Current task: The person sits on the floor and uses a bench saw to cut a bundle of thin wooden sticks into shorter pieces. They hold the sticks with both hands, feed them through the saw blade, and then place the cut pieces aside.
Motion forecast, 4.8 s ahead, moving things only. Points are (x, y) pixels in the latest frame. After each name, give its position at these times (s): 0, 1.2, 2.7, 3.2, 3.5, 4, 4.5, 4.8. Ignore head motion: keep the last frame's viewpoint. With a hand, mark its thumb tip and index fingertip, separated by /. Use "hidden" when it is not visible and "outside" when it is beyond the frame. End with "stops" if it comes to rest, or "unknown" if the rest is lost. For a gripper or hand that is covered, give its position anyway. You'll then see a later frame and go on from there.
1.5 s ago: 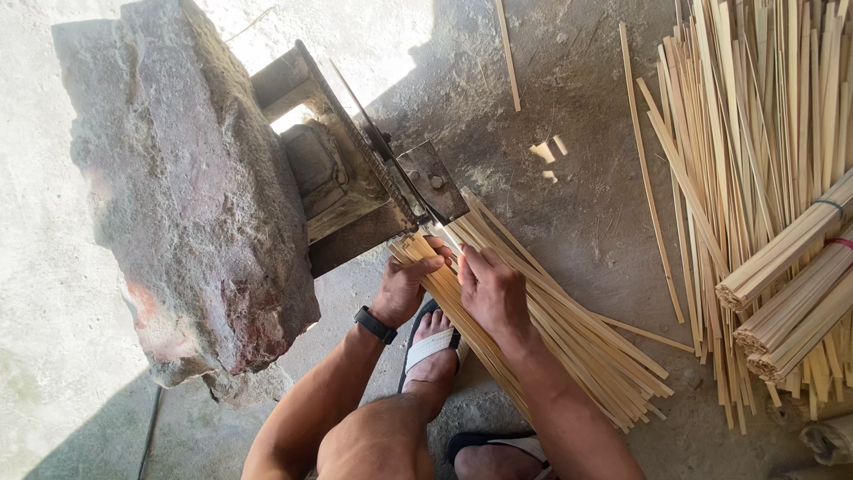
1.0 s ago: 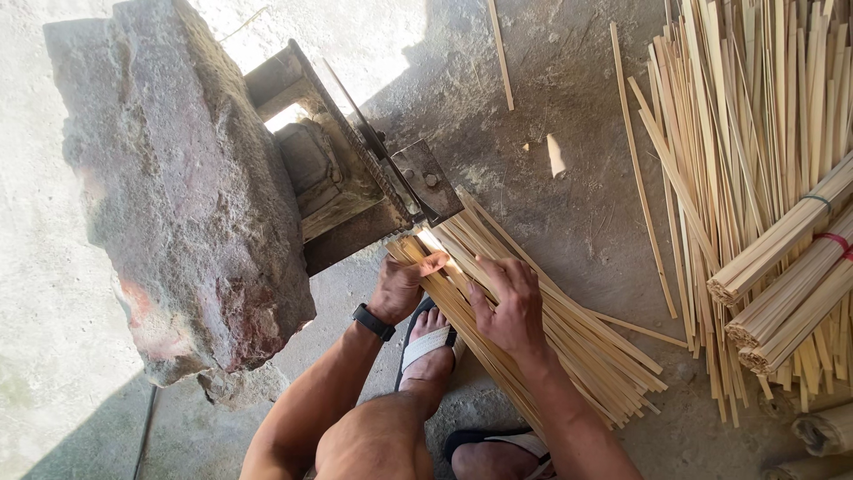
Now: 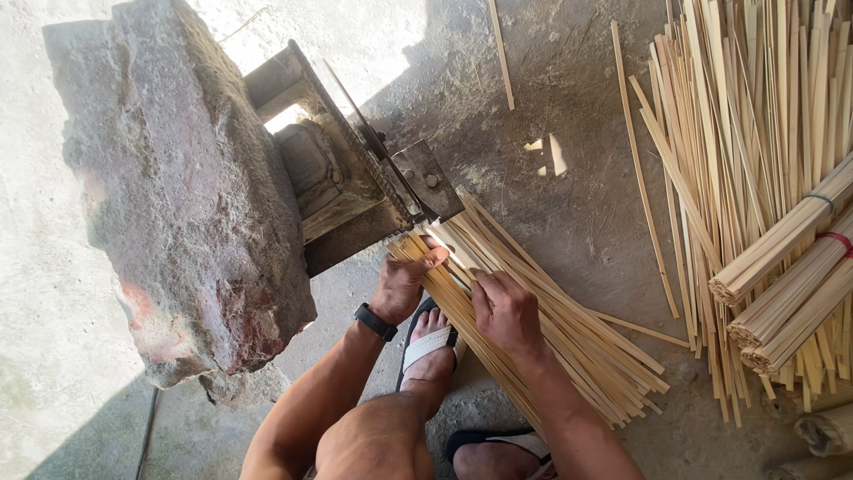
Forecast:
right hand: (475, 280)/(474, 267) (445, 238)/(448, 233) (475, 280)/(478, 275) (445, 234)/(448, 233) (479, 283)/(491, 263) (450, 241)/(451, 234) (472, 274)/(475, 260) (447, 239)/(449, 239)

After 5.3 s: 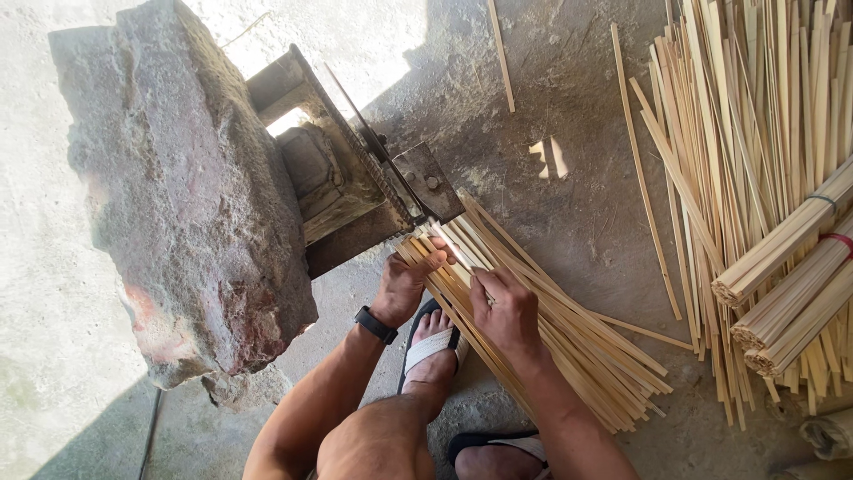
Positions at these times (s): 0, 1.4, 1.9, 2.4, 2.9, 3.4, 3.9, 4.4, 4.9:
right hand: (474, 277)/(475, 267) (480, 292)/(491, 271) (446, 245)/(449, 237) (471, 287)/(474, 279) (444, 240)/(447, 240) (471, 273)/(472, 263) (475, 259)/(475, 250) (450, 246)/(448, 243) (473, 280)/(473, 267)

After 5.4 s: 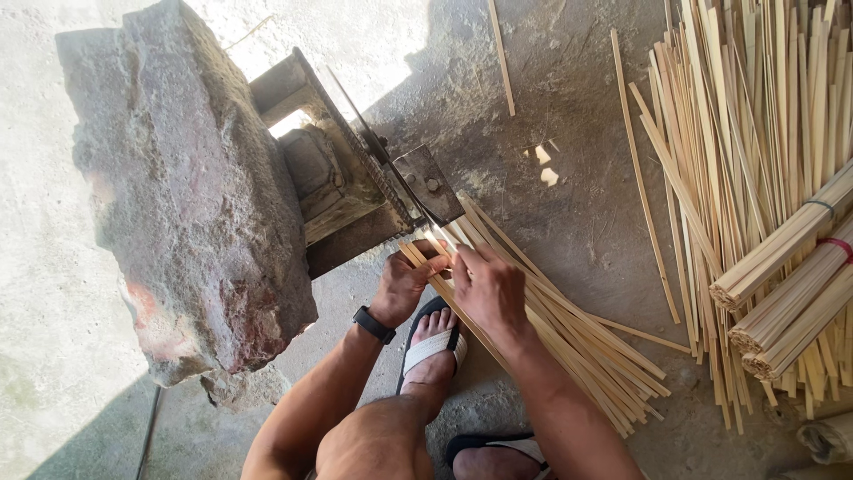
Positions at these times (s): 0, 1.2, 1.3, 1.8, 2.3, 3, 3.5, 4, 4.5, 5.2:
loose bunch of thin wooden sticks: (473, 324) (514, 318) (526, 319) (533, 324) (535, 325) (540, 324) (546, 315) (515, 350) (549, 366) outside
left hand: (443, 260)/(446, 255) (442, 262)/(445, 245) (439, 264)/(443, 246) (441, 258)/(444, 250) (436, 257)/(441, 249) (435, 257)/(442, 251) (515, 328)/(526, 284) (484, 345)/(511, 319) (509, 337)/(524, 328) outside
right hand: (455, 254)/(460, 254) (465, 260)/(465, 250) (449, 247)/(451, 239) (468, 281)/(467, 270) (456, 258)/(457, 253) (443, 249)/(448, 242) (522, 350)/(563, 288) (504, 370)/(494, 365) (546, 358)/(524, 342) outside/(690, 472)

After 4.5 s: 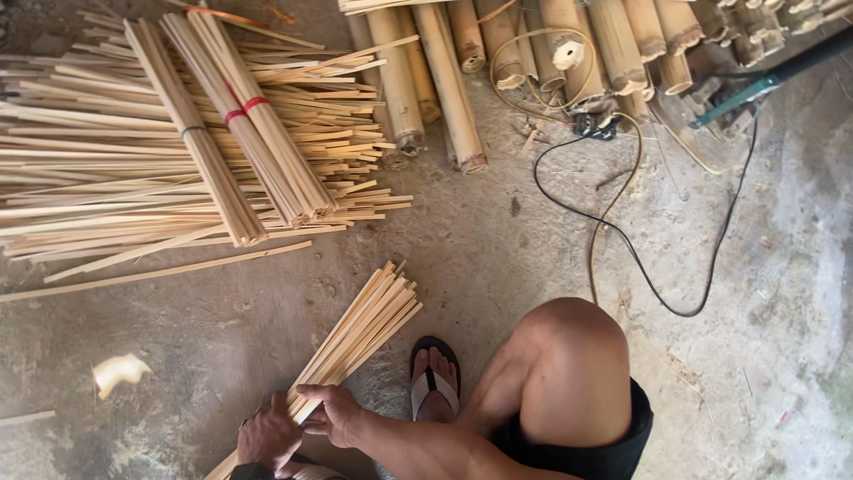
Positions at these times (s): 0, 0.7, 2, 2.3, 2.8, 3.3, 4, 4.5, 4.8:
loose bunch of thin wooden sticks: (327, 367) (251, 328) hidden hidden hidden hidden hidden hidden hidden
bundle of thin wooden sticks with red tie: (257, 107) (257, 107) (257, 107) (207, 102) (253, 122) (170, 406) (107, 450) (68, 460) (66, 464)
red plastic string: (255, 103) (255, 103) (255, 103) (204, 95) (227, 100) (165, 408) (150, 446) (103, 452) outside
left hand: (289, 414)/(283, 396) (292, 337)/(272, 304) (227, 417)/(228, 400) (209, 420)/(213, 405) (199, 433)/(204, 414) outside outside outside outside
right hand: (300, 389)/(300, 393) (313, 433)/(308, 369) (503, 242)/(503, 228) (261, 184)/(294, 172) (282, 191)/(286, 199) (382, 439)/(357, 436) (103, 453)/(114, 442) (66, 423)/(58, 430) (21, 435)/(22, 453)

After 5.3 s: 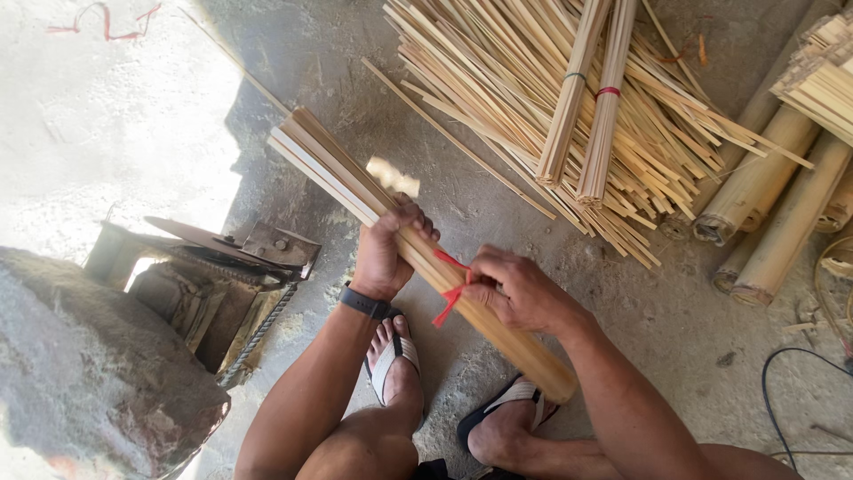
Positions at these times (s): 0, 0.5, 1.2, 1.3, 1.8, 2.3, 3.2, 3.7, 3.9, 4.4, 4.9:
bundle of thin wooden sticks with red tie: (424, 256) (423, 246) (402, 298) (393, 314) (345, 334) (321, 337) (310, 329) (296, 323) (291, 319) stops
red plastic string: (452, 292) (701, 108) (663, 94) (663, 94) hidden hidden hidden hidden hidden hidden hidden
left hand: (410, 213)/(411, 204) (397, 230)/(399, 219) (362, 267)/(361, 251) (358, 278)/(357, 268) (338, 292)/(350, 286) (327, 303)/(338, 293) (327, 303)/(333, 295) (322, 299)/(324, 292) (313, 299)/(320, 291) (320, 290)/(322, 283) (314, 297)/(321, 286)
right hand: (464, 288)/(473, 289) (779, 120)/(761, 116) (485, 350)/(481, 322) (476, 366)/(481, 339) (369, 306)/(373, 300) (364, 308)/(367, 304) (360, 307)/(364, 306) (317, 279)/(325, 277) (305, 276)/(317, 276) (342, 286)/(345, 270) (313, 278)/(315, 271)

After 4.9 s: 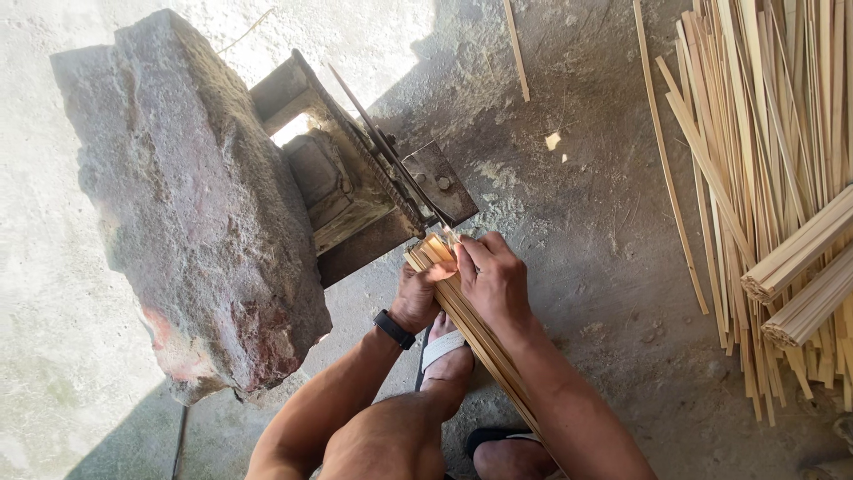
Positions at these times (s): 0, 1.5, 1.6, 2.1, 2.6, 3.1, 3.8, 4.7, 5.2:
right hand: (459, 249)/(463, 241) (473, 257)/(478, 252) (491, 279)/(496, 265) (459, 251)/(463, 245) (469, 253)/(472, 248) (493, 288)/(502, 271) (495, 276)/(501, 260) (495, 286)/(501, 270) (463, 250)/(468, 246)

